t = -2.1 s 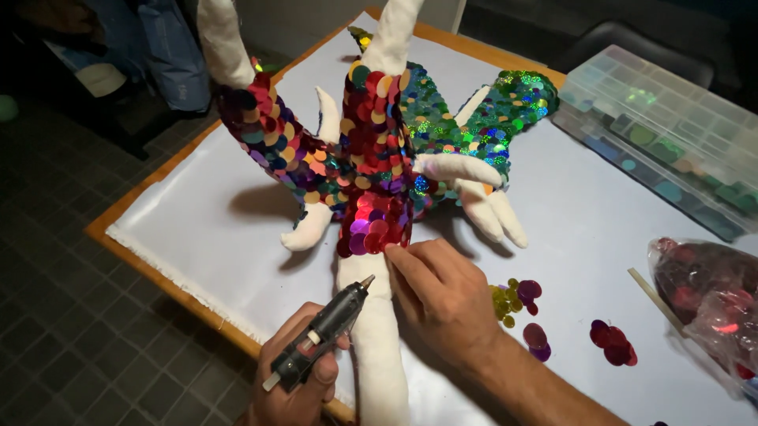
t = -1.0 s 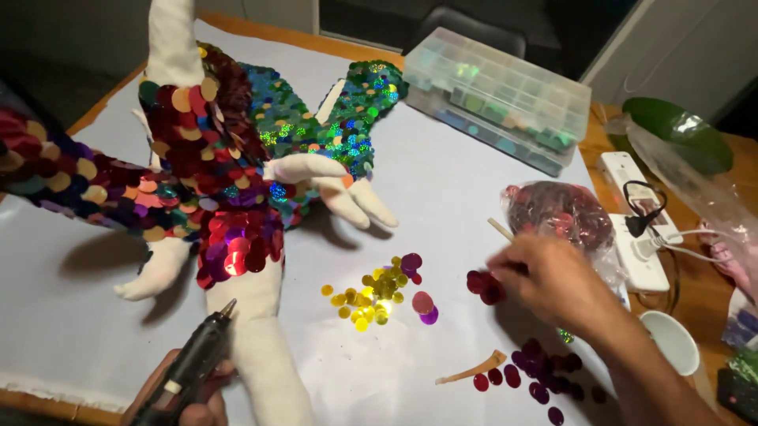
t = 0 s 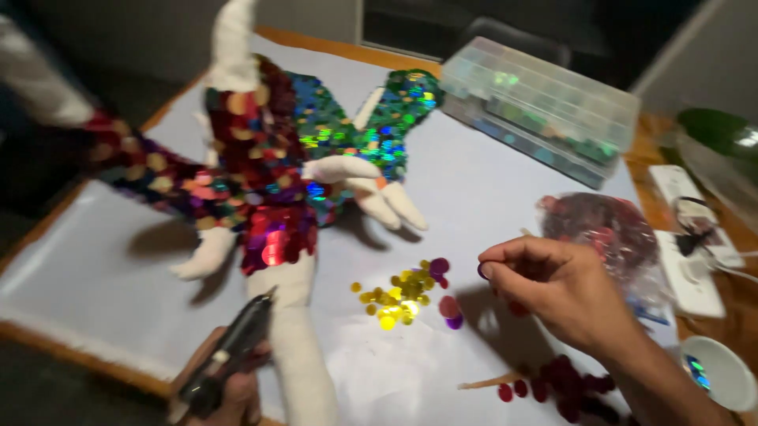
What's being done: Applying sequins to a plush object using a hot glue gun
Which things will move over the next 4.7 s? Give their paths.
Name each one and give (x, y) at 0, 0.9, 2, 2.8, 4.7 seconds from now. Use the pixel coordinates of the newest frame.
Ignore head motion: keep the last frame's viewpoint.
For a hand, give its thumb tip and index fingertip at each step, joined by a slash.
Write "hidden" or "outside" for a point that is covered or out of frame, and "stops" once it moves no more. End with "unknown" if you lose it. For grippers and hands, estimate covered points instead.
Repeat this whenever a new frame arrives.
black hot glue gun: (231, 349) (263, 367) (282, 355) (257, 377) (269, 358)
purple sequin: (484, 270) (330, 285) (321, 289) (315, 257) hidden
left hand: (246, 372)/(267, 353) (270, 399)/(286, 357) (297, 384)/(298, 363) (266, 407)/(288, 370) (298, 396)/(308, 388)
right hand: (487, 266)/(480, 268) (339, 285)/(331, 273) (328, 286)/(325, 292) (317, 262)/(320, 262) (509, 307)/(503, 277)

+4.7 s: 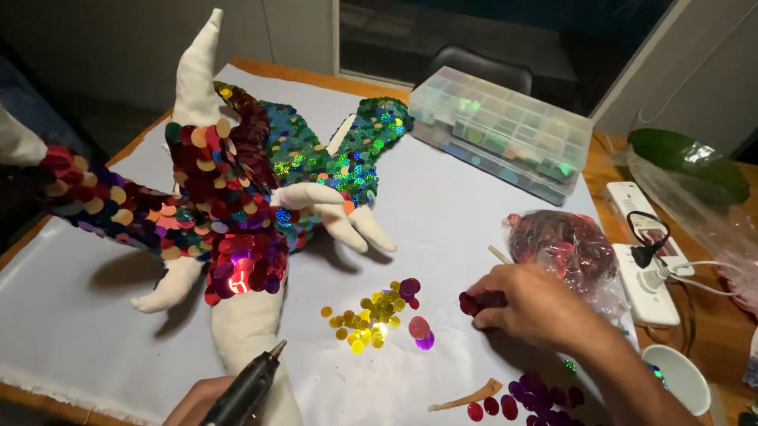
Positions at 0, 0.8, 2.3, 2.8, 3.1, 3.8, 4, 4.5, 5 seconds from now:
black hot glue gun: (245, 391) (230, 415) (250, 397) (226, 402) (219, 402) (216, 401) (214, 403) (219, 403) (213, 399)
red sequin: hidden hidden (296, 318) (294, 287) (289, 286) (281, 288) hidden hidden hidden
left hand: outside/(287, 419) outside/(258, 404) outside/(270, 406) outside/(250, 395) outside/(248, 409) outside/(245, 400) outside/(244, 394) stops
right hand: (475, 324)/(470, 294) (467, 311)/(484, 317) (305, 314)/(300, 323) (304, 292)/(296, 291) (299, 292)/(294, 293) (296, 304)/(272, 289) (327, 298)/(289, 286) (366, 287)/(320, 266) (337, 334)/(281, 293)

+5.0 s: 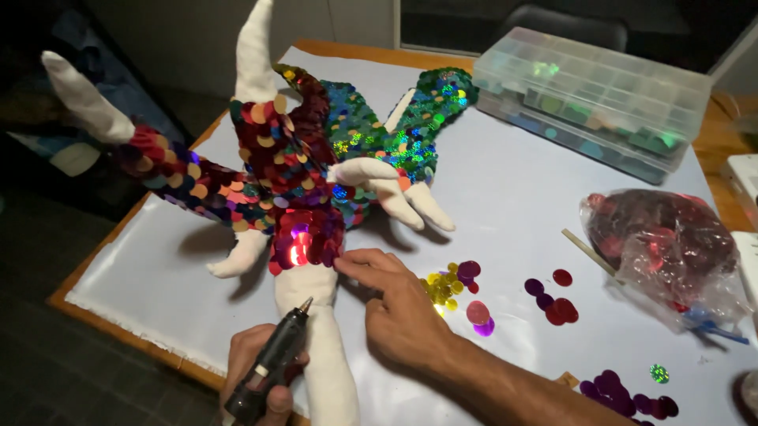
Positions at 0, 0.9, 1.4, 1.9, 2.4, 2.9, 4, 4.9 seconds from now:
black hot glue gun: (271, 359) (264, 365) (281, 369) (280, 373) (283, 385) (293, 396) (300, 389) (315, 376)
purple sequin: (469, 269) (469, 269) (469, 271) (447, 268) (418, 265) (397, 290) (360, 304) (365, 293)
left hand: (278, 393)/(298, 354) (268, 394)/(282, 350) (289, 396)/(310, 370) (290, 407)/(311, 369) (289, 423)/(317, 382) outside/(328, 383) outside/(325, 376) (331, 410)/(335, 380)
right hand: (388, 310)/(335, 266) (488, 216)/(485, 212) (475, 275)/(461, 270) (474, 255)/(474, 253) (419, 276)/(400, 232) (397, 297)/(377, 297) (367, 313)/(363, 313) (376, 300)/(371, 311)

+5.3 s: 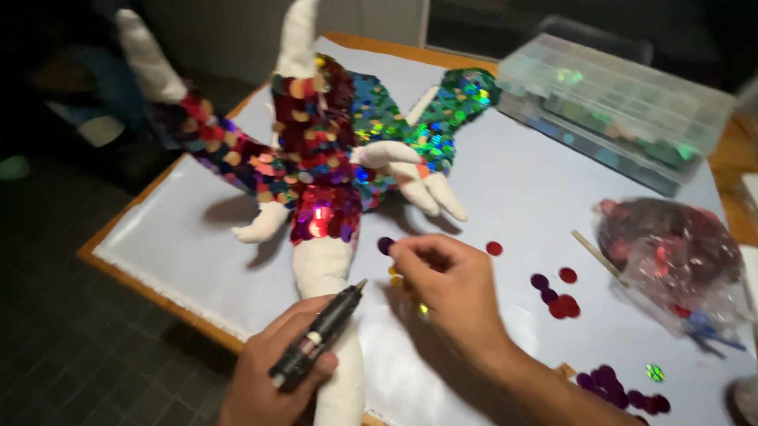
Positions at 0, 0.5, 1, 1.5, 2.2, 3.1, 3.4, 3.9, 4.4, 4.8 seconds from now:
black hot glue gun: (319, 335) (294, 321) (297, 323) (296, 321) (293, 323) (288, 333) (284, 331) (283, 333) stops
purple sequin: (386, 245) (365, 244) (357, 243) (352, 244) hidden hidden hidden hidden hidden hidden
left hand: (332, 358)/(341, 313) (310, 348)/(333, 302) (312, 348)/(329, 296) (312, 347)/(328, 300) (310, 349)/(325, 325) (296, 352)/(323, 307) (282, 351)/(324, 300) (281, 351)/(324, 307) (274, 346)/(324, 305) (268, 355)/(323, 307)
right hand: (395, 248)/(389, 253) (373, 255)/(363, 258) (362, 254)/(353, 256) (357, 256)/(345, 251) (380, 263)/(352, 237) (370, 269)/(345, 236) (364, 270)/(342, 235) (361, 272)/(335, 234) (371, 264)/(359, 228) (366, 266)/(357, 224)

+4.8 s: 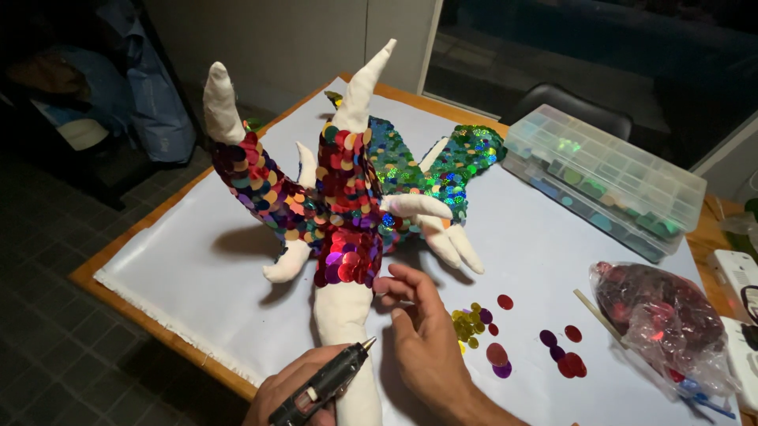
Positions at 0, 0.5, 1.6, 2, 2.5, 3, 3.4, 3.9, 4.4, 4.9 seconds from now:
black hot glue gun: (322, 385) (319, 384) (290, 383) (282, 397) (283, 401) (269, 383) (268, 355) (259, 365) (289, 381) (280, 378)
dark purple sequin: (548, 338) (548, 338) (550, 335) (507, 335) (440, 335) (381, 321) (343, 359) (318, 357) (338, 323) (332, 322)
left hand: (325, 412)/(357, 355) (327, 407)/(355, 360) (304, 406)/(306, 412) (284, 393)/(303, 420) (289, 418)/(305, 415) (265, 403)/(287, 386) (297, 369)/(292, 351) (299, 364)/(289, 366) (283, 410)/(309, 372) (265, 414)/(304, 389)
right hand: (397, 313)/(389, 270) (400, 310)/(400, 268) (543, 351)/(554, 323) (545, 337)/(549, 336) (449, 335)/(442, 345) (391, 315)/(388, 329) (355, 363)/(350, 365) (336, 365)/(332, 359) (351, 328)/(351, 331) (342, 330)/(343, 324)

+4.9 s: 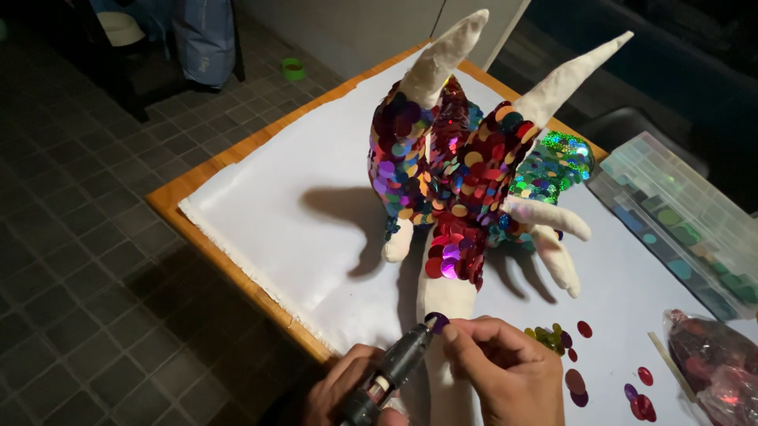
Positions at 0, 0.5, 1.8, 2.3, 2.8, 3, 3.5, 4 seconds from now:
black hot glue gun: (388, 373) (394, 375) (367, 366) (356, 377) (295, 337) (301, 343) (364, 375) (412, 390)
dark purple sequin: (436, 322) (442, 315) (427, 282) stops
red sequin: hidden hidden hidden hidden (645, 410) (641, 407) (651, 386) (528, 369)
left hand: (396, 419)/(396, 384) (403, 415)/(393, 375) (371, 408)/(378, 382) (351, 396)/(365, 375) (294, 339)/(297, 359) (316, 369)/(312, 378) (372, 393)/(384, 388) outside/(425, 399)
right hand: (444, 332)/(443, 326) (453, 324)/(449, 319) (436, 328)/(428, 282) (470, 360)/(460, 316) outside/(647, 396) (640, 418)/(638, 393) (649, 404)/(653, 383) (534, 382)/(513, 364)

